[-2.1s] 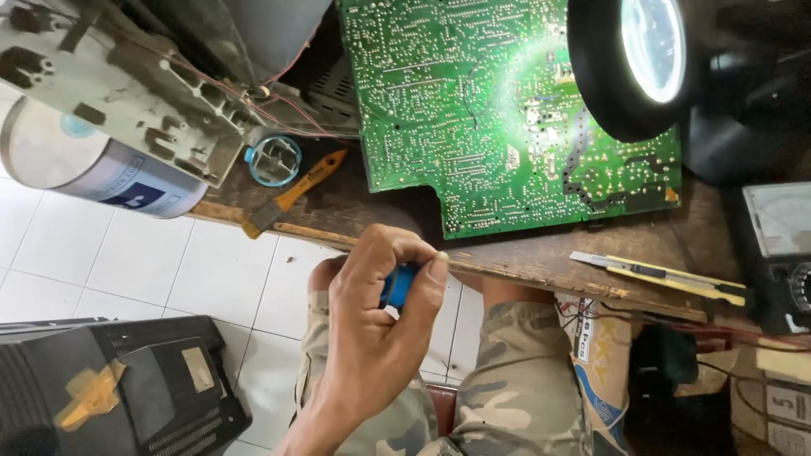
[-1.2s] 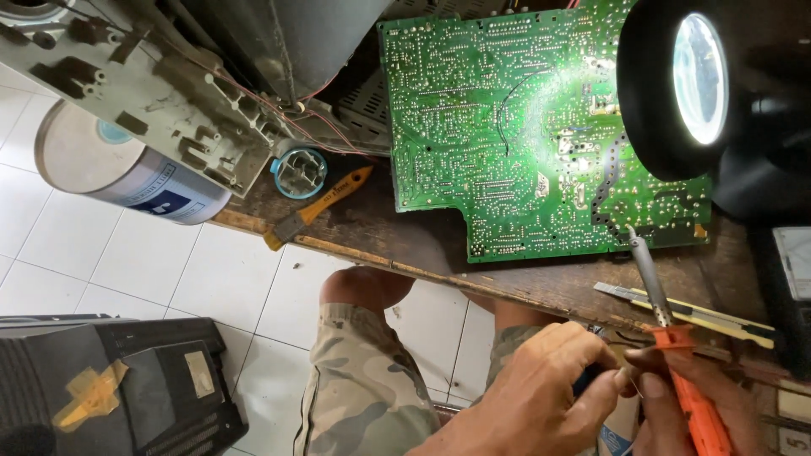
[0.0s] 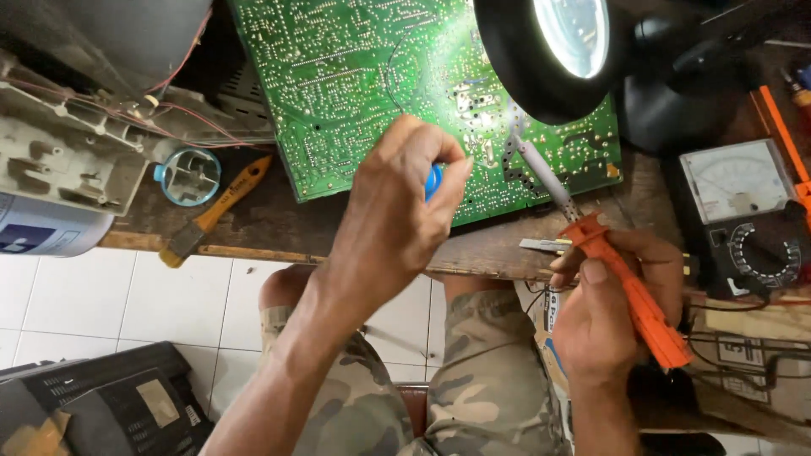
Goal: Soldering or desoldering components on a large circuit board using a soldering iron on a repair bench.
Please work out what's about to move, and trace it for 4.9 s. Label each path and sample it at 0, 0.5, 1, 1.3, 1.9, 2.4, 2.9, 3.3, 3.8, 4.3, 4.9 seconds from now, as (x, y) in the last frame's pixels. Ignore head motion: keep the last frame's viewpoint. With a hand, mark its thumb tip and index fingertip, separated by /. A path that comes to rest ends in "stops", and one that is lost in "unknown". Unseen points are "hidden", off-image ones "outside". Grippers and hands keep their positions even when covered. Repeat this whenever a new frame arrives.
orange-handled soldering iron: (598, 248) (575, 237) (567, 234) (564, 231) (563, 231) (581, 240) (568, 238) (565, 233) (565, 231) (590, 243) (580, 236)
blue solder wire spool: (432, 181) (450, 143) (448, 149) (449, 149) (449, 150) (450, 150) (449, 150) (450, 149) (450, 151) (417, 186) (363, 251)
left hand: (464, 168)/(452, 180) (456, 123)/(451, 136) (461, 126)/(453, 140) (462, 125)/(451, 143) (462, 126)/(450, 141) (460, 123)/(452, 140) (459, 126)/(453, 139) (461, 126)/(455, 139) (459, 128)/(452, 141) (438, 164)/(431, 179) (388, 222)/(390, 224)
right hand: (591, 268)/(615, 238) (573, 257)/(590, 232) (566, 251)/(581, 228) (563, 248)/(578, 225) (561, 250)/(575, 226) (573, 258)/(591, 232) (567, 254)/(580, 232) (564, 248)/(578, 225) (561, 247)/(577, 223) (586, 263)/(605, 232) (577, 254)/(593, 228)

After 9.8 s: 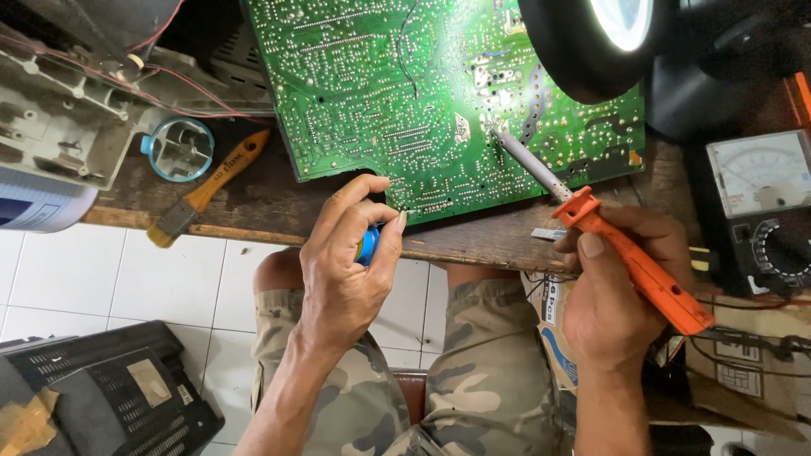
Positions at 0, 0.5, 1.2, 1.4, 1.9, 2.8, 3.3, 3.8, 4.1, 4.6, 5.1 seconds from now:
orange-handled soldering iron: (596, 225) (600, 227) (592, 223) (603, 223) (598, 222) (617, 231) (610, 238) (569, 257) (558, 269) (596, 226) (555, 252)
blue solder wire spool: (366, 243) (368, 243) (367, 244) (366, 244) (367, 244) (366, 245) (343, 248) (334, 242) (335, 242) (326, 242) (334, 240)
left hand: (396, 218)/(395, 222) (396, 218)/(395, 222) (396, 218)/(395, 222) (396, 218)/(395, 222) (396, 218)/(395, 222) (396, 218)/(395, 220) (372, 220)/(371, 220) (363, 217)/(361, 219) (362, 217)/(361, 219) (357, 214)/(357, 218) (364, 213)/(364, 214)
right hand: (593, 242)/(609, 215) (598, 247)/(613, 216) (592, 241)/(607, 213) (604, 245)/(616, 215) (597, 242)/(612, 212) (617, 253)/(634, 224) (617, 261)/(627, 230) (568, 272)/(583, 243) (559, 285)/(579, 252) (600, 252)/(610, 215) (551, 276)/(572, 240)

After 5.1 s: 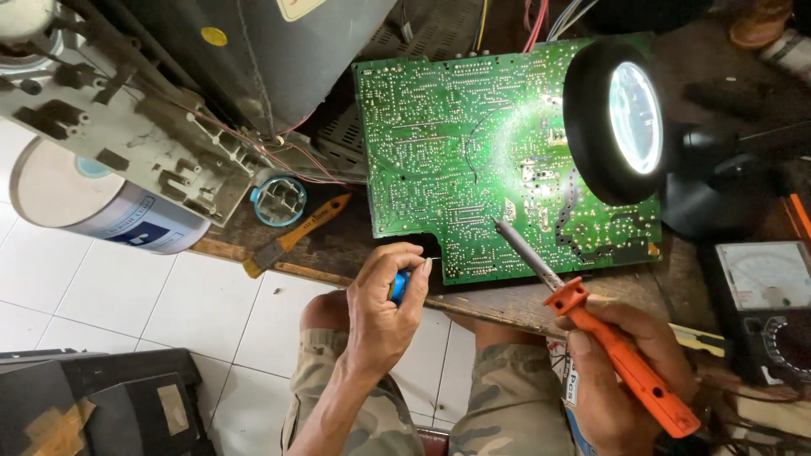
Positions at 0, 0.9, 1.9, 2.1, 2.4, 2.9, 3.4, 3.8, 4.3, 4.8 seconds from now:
orange-handled soldering iron: (583, 317) (525, 297) (504, 215) stops
blue solder wire spool: (398, 286) (354, 228) (360, 228) (360, 227) (361, 226) (360, 226) (359, 225) (359, 225) (359, 226) (336, 208)
left hand: (425, 267)/(424, 268) (369, 199)/(367, 204) (372, 200)/(371, 195) (372, 201)/(371, 195) (371, 200)/(371, 194) (371, 200)/(370, 194) (372, 199)/(370, 193) (371, 199)/(370, 193) (372, 200)/(370, 193) (358, 176)/(354, 180)
right hand: (580, 336)/(598, 308) (514, 315)/(533, 285) (498, 225)/(516, 204) (496, 226)/(516, 204) (494, 223)/(515, 202) (495, 223)/(513, 202) (492, 222)/(512, 202) (491, 222)/(511, 202) (493, 223)/(513, 203) (494, 228)/(515, 206)

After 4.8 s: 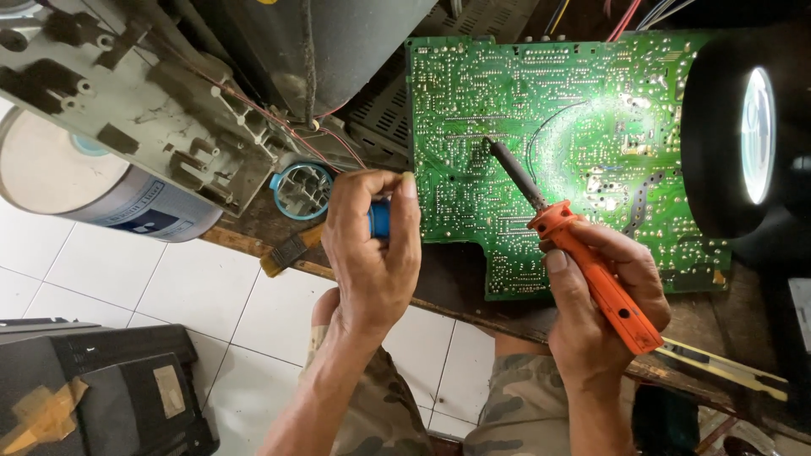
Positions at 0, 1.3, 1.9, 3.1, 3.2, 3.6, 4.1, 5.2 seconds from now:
blue solder wire spool: (379, 219) (468, 136) (467, 135) (467, 136) (467, 136) (467, 137) (467, 135) (400, 197)
left hand: (408, 183)/(402, 187) (482, 118)/(464, 138) (478, 119)/(462, 138) (479, 116)/(460, 134) (479, 117)/(461, 134) (481, 116)/(461, 134) (481, 116)/(465, 132) (430, 161)/(426, 166)
right hand: (557, 253)/(584, 230) (558, 256)/(585, 232) (557, 257)/(586, 233) (557, 254)/(586, 231) (557, 253)/(586, 230) (557, 253)/(585, 230) (556, 253)/(585, 229) (574, 256)/(599, 233)

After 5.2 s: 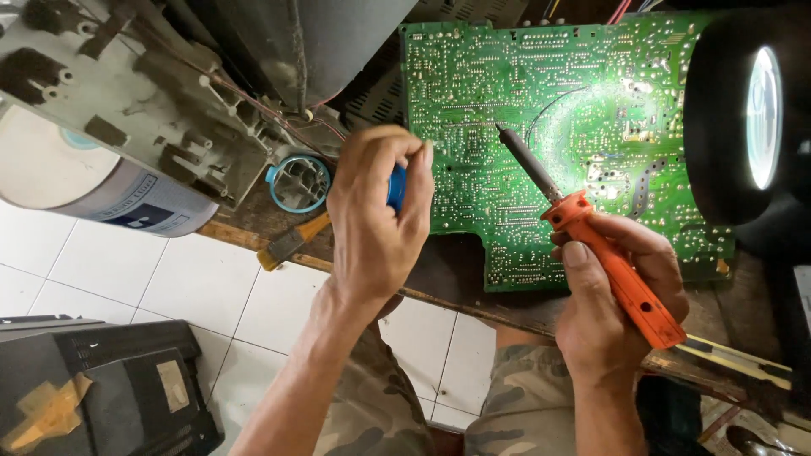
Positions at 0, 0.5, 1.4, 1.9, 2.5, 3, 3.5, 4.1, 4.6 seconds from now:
orange-handled soldering iron: (583, 232) (574, 230) (570, 231) (571, 231) (573, 232) (582, 232) (580, 235) (583, 238) (595, 252)
blue solder wire spool: (397, 187) (391, 227) (394, 228) (392, 229) (393, 229) (393, 230) (392, 228) stops
left hand: (427, 150)/(423, 155) (412, 198)/(409, 196) (411, 198)/(408, 196) (411, 198)/(408, 197) (412, 199)/(409, 198) (410, 200)/(407, 198) (412, 200)/(406, 197) (411, 196)/(402, 196) (407, 194)/(401, 199)
right hand: (575, 246)/(601, 222) (566, 245)/(591, 221) (566, 245)/(589, 222) (564, 245)/(589, 221) (566, 246)/(590, 222) (577, 247)/(599, 224) (577, 251)/(597, 226) (579, 254)/(600, 227) (592, 269)/(609, 240)

